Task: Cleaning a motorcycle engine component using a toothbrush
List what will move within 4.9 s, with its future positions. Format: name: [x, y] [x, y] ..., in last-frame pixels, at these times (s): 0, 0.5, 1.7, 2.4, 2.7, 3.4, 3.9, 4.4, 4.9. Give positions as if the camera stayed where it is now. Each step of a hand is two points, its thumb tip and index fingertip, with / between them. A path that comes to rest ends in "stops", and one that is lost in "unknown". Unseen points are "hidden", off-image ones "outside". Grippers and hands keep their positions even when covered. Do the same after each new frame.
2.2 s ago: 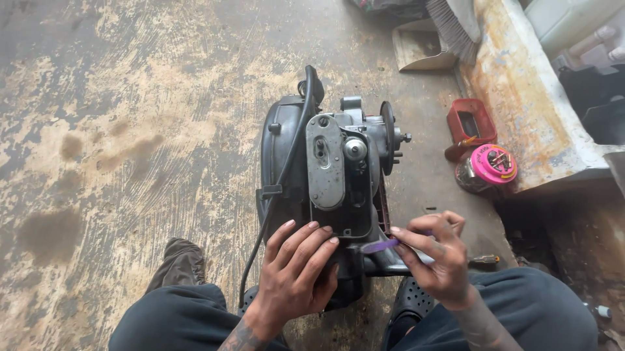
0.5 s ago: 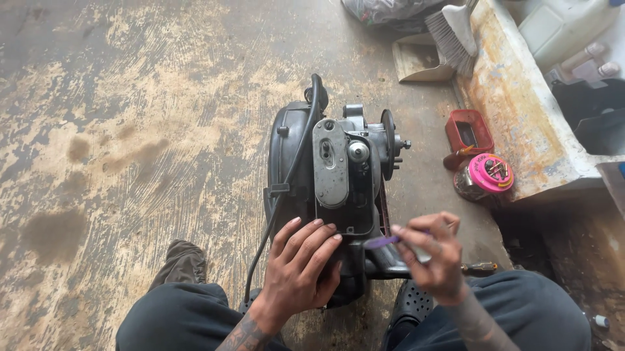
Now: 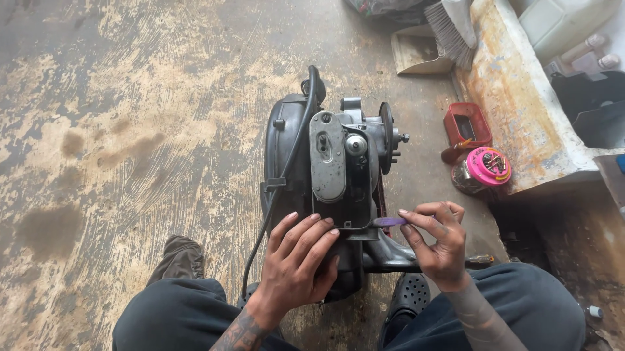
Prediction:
purple toothbrush: [403, 221] [397, 233] [397, 232] [410, 217] [408, 213] [395, 211] [386, 205] [401, 187] [397, 187]
right hand: [400, 230]/[396, 217] [394, 237]/[391, 224] [398, 237]/[395, 222] [408, 227]/[403, 214] [406, 226]/[402, 212] [399, 217]/[392, 207] [389, 216]/[382, 209] [398, 198]/[395, 195] [396, 198]/[393, 193]

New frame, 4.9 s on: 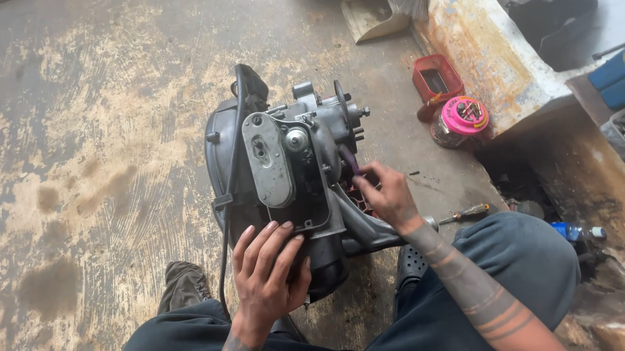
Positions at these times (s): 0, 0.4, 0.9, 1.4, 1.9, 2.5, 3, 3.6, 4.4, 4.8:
purple toothbrush: [356, 172] [355, 187] [356, 194] [359, 195] [360, 195] [361, 191] [351, 189] [348, 190] [349, 174] [362, 193]
right hand: [359, 183]/[355, 179] [349, 184]/[349, 181] [348, 193]/[349, 191] [349, 194]/[351, 193] [350, 195]/[352, 193] [353, 191]/[352, 192] [349, 192]/[350, 194] [344, 195]/[346, 200] [350, 184]/[345, 182] [364, 197]/[357, 193]

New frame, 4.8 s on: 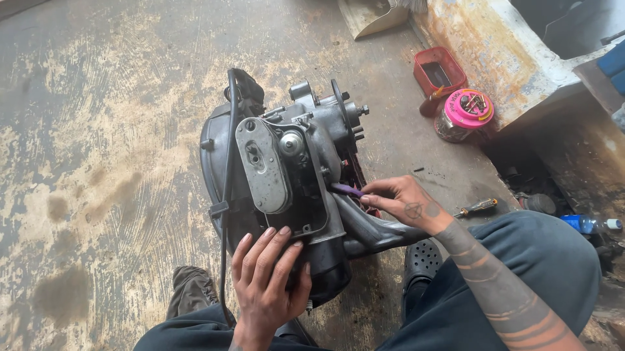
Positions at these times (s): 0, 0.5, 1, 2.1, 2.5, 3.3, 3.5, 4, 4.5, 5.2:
purple toothbrush: [362, 195] [360, 204] [350, 200] [348, 198] [355, 197] [361, 187] [355, 202] [364, 184] [360, 197] [364, 183]
right hand: [365, 199]/[357, 195] [355, 211]/[344, 203] [346, 210]/[339, 200] [349, 200]/[343, 189] [353, 211]/[344, 196] [355, 203]/[349, 191] [350, 210]/[345, 199] [359, 201]/[352, 189] [354, 212]/[350, 203] [357, 201]/[353, 189]

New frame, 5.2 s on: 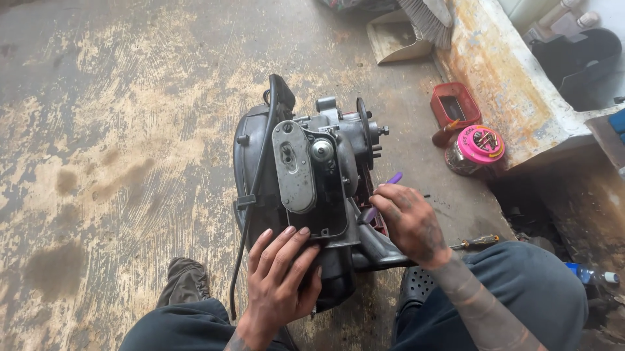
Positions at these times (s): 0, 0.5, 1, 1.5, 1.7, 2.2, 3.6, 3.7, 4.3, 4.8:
purple toothbrush: [381, 197] [370, 219] [400, 218] [421, 276] [439, 273] [404, 181] [368, 168] [367, 161] [369, 170] [374, 190]
left hand: [317, 267]/[319, 246] [318, 266]/[319, 245] [315, 269]/[313, 243] [319, 272]/[314, 244] [324, 282]/[316, 247] [245, 240]/[244, 207] [283, 221]/[289, 176] stops
right hand: [372, 213]/[370, 201] [372, 221]/[364, 208] [398, 226]/[393, 213] [406, 281]/[390, 264] [415, 283]/[392, 263] [379, 188]/[369, 182] [348, 191]/[337, 182] [347, 189]/[333, 182] [344, 185]/[330, 176] [340, 196]/[329, 187]

